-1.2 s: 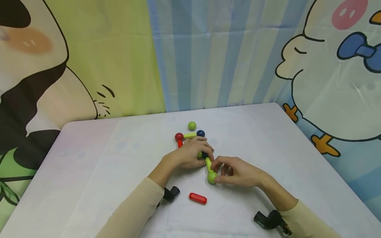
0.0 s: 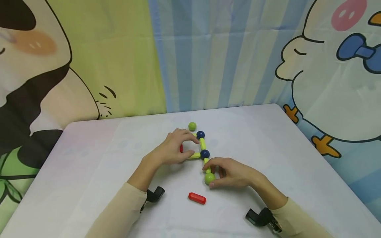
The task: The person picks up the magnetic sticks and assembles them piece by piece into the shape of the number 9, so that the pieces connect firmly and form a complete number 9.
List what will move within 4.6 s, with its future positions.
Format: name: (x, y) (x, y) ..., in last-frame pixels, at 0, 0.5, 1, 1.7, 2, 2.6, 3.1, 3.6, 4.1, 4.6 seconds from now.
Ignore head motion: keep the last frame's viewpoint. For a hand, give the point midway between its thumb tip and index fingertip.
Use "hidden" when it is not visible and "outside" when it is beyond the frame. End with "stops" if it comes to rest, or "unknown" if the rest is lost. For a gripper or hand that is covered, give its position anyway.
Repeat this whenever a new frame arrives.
red magnetic stick: (197, 198) (197, 198) (197, 198) (198, 197) (196, 195) (194, 185) (196, 182) stops
left hand: (194, 149) (188, 170) (193, 186) (195, 200) (194, 198) (192, 188) (193, 185) (194, 184) (195, 178) (191, 137)
right hand: (206, 179) (205, 180) (206, 180) (205, 179) (205, 177) (206, 172) stops

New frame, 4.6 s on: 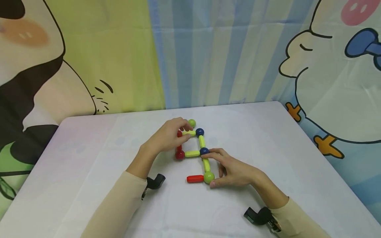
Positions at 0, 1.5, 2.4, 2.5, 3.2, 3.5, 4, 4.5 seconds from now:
green magnetic ball: (192, 124) (192, 122) (184, 125) (183, 126) (176, 144) (171, 155) (173, 175) (176, 177)
left hand: (190, 135) (195, 125) (187, 126) (186, 127) (178, 146) (174, 158) (175, 177) (178, 180)
right hand: (205, 171) (203, 169) (196, 175) (196, 177) (195, 182) (192, 182) stops

